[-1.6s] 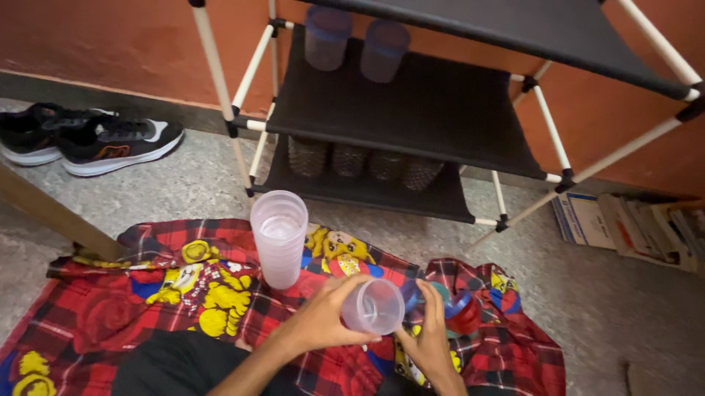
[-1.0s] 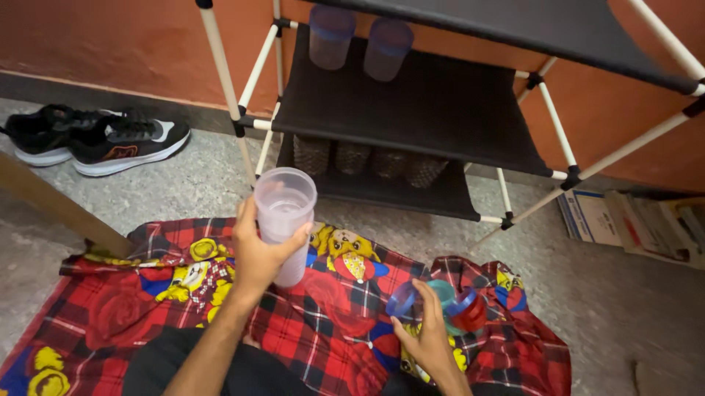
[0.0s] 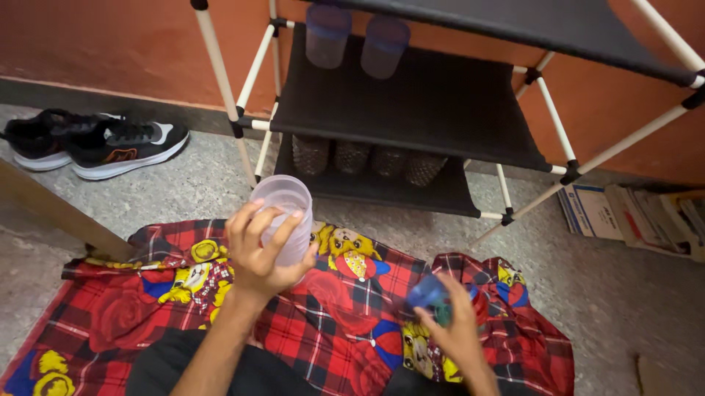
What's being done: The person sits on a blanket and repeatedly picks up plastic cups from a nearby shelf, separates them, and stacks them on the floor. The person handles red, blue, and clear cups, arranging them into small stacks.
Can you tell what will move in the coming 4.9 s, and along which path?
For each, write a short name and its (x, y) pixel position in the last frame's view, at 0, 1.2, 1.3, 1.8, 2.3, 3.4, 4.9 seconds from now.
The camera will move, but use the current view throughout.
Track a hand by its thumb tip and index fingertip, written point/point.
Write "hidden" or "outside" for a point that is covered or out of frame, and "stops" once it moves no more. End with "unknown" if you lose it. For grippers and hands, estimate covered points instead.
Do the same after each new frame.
blue plastic lid: (425, 293) (547, 300) (549, 307) (505, 284) (497, 278) (440, 288) (447, 291)
left hand: (310, 240)/(295, 216) (292, 185)/(285, 185) (290, 181)/(282, 182) (277, 138)/(265, 131) (331, 329)/(330, 318) (329, 349)/(326, 328) (332, 342)/(327, 323)
right hand: (419, 308)/(443, 272) (534, 306)/(578, 296) (539, 307)/(579, 299) (497, 292)/(531, 275) (490, 290)/(516, 289) (438, 302)/(450, 265) (389, 118)/(399, 85)

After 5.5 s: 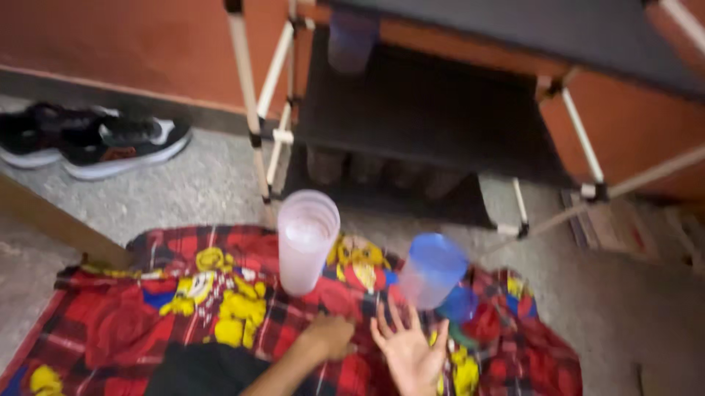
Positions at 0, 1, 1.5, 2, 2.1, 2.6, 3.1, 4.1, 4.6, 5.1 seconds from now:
clear plastic cup: (426, 279) (387, 356) (382, 352) (371, 359) (372, 359) (374, 353) (373, 347) stops
blue plastic lid: (438, 256) (408, 358) (399, 354) (391, 362) (391, 364) (393, 356) (394, 350) (426, 338) (505, 301) (479, 306)
left hand: (354, 355)/(350, 326) (395, 387)/(414, 332) (371, 366)/(401, 327) (360, 382)/(381, 342) (361, 377)/(380, 339) (362, 362)/(387, 330) (360, 363)/(383, 324) (362, 363)/(376, 316) stops
right hand: (447, 322)/(409, 306) (410, 345)/(405, 335) (393, 353)/(397, 337) (382, 389)/(392, 338) (384, 392)/(391, 336) (387, 360)/(396, 333) (385, 378)/(401, 329) (408, 356)/(436, 316) (484, 314)/(515, 285) (459, 319)/(481, 287)

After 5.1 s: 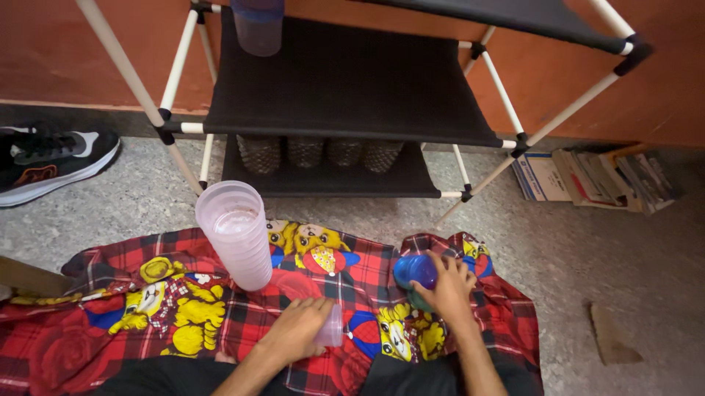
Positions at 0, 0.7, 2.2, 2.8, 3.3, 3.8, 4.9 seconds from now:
clear plastic cup: (329, 326) (322, 290) hidden (233, 200) stops
clear plastic cup: (259, 32) (259, 32) (259, 32) (267, 25) (417, 268) (341, 316) (336, 322)
blue plastic lid: (258, 7) (258, 7) (258, 7) (360, 149) (429, 244) (360, 308) (354, 322)
left hand: (320, 351)/(330, 302) (339, 319)/(316, 251) (319, 186)/(282, 135) (333, 70)/(302, 37) (311, 356)/(313, 346) (351, 345)/(342, 283) (316, 340)/(332, 298)
right hand: (413, 287)/(429, 253) (401, 279)/(428, 247) (408, 269)/(417, 243) (415, 265)/(422, 243) (452, 257)/(413, 242) (352, 318)/(355, 283) (353, 328)/(350, 297)

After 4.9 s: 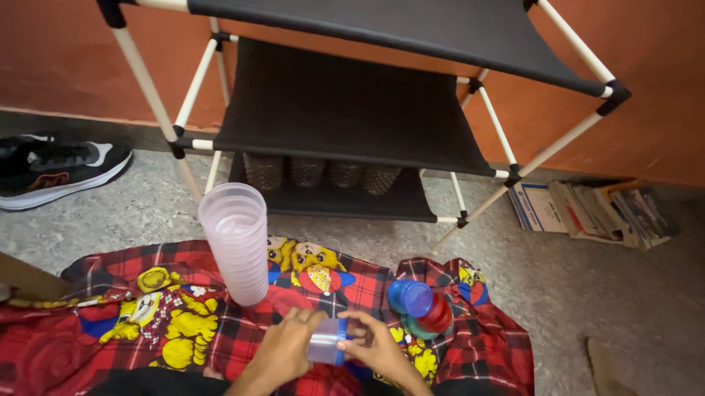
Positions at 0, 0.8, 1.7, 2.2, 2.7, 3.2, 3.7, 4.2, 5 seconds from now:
clear plastic cup: (324, 341) (324, 332) (315, 313) (320, 309) (248, 222) (225, 196) (240, 199) (226, 216) (142, 182)
blue plastic lid: (342, 341) (338, 329) (413, 301) (410, 299) (409, 305) (410, 305) (410, 305) (407, 305) (399, 298)
tall stack of clear cups: (239, 249) (239, 249) (239, 249) (239, 249) (239, 249) (239, 249) (239, 249) (234, 251) (168, 221)
left hand: (303, 358)/(321, 315) (334, 365)/(327, 311) (330, 342)/(317, 295) (333, 339)/(310, 285) (281, 252)/(211, 189) (254, 223)/(195, 170) (296, 181)/(258, 116) (264, 245)/(190, 185) (219, 238)/(162, 219)
right hand: (340, 347)/(339, 316) (345, 361)/(335, 320) (409, 323)/(432, 286) (401, 315)/(430, 281) (396, 298)/(422, 271) (393, 297)/(415, 272) (395, 298)/(416, 274) (395, 296)/(414, 276) (389, 296)/(402, 276)

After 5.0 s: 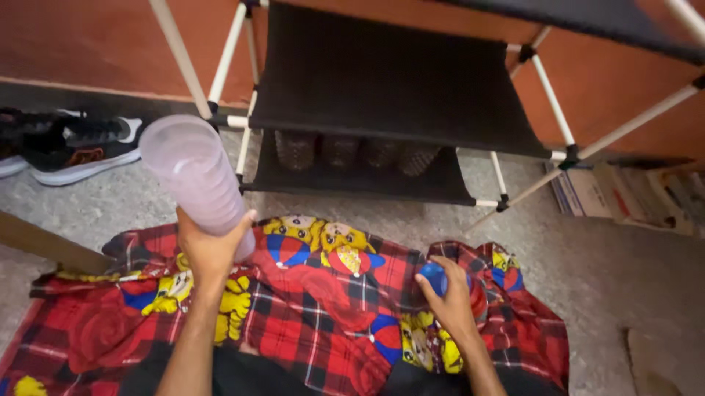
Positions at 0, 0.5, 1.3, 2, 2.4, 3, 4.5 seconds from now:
blue plastic lid: (435, 278) (450, 285) stops
dark textured jar: (418, 160) (413, 168) outside outside (375, 343) (356, 319) (324, 271)
dark jar lid: hidden hidden outside (283, 368) (393, 350) (380, 326) (392, 305)
left hand: (253, 213)/(199, 192) (239, 252)/(167, 229) (217, 290)/(215, 276) (151, 367)/(94, 329) (367, 350)/(382, 320) (353, 347)/(368, 301) (337, 293)/(318, 251)
right hand: (420, 276)/(435, 256) (414, 177)/(435, 167) (371, 287)/(362, 282) (368, 326)/(364, 315) (378, 359)/(389, 317) (368, 342)/(374, 307) (378, 318)/(404, 286)

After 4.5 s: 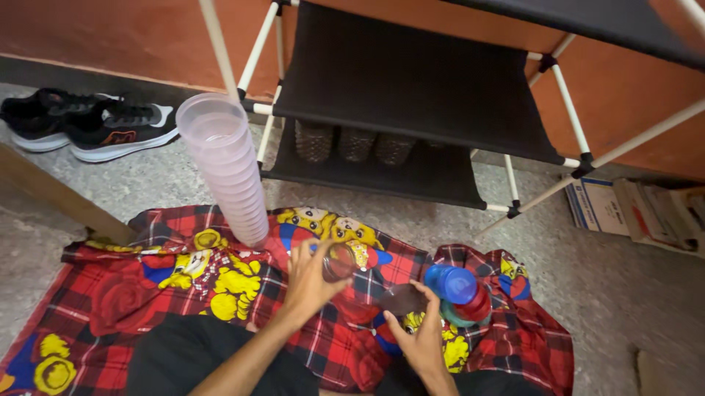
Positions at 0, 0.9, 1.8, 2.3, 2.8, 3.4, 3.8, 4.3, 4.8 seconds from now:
dark textured jar: (337, 262) (301, 220) (309, 226) stops
dark jar lid: (402, 299) (398, 300) (399, 299) (530, 306) (505, 311) (512, 310) (482, 347) (439, 318) hidden
left hand: (348, 285)/(332, 241) (312, 231)/(285, 207) (318, 240)/(292, 214) (351, 295)/(338, 290) (340, 339)/(340, 310) (341, 339)/(340, 310) (341, 339)/(341, 307) stops
right hand: (387, 313)/(415, 283) (385, 315)/(412, 283) (385, 315)/(412, 282) (507, 319)/(541, 293) (502, 330)/(504, 299) (502, 322)/(509, 295) (484, 354)/(485, 334) (450, 340)/(432, 308) (448, 322)/(433, 293)

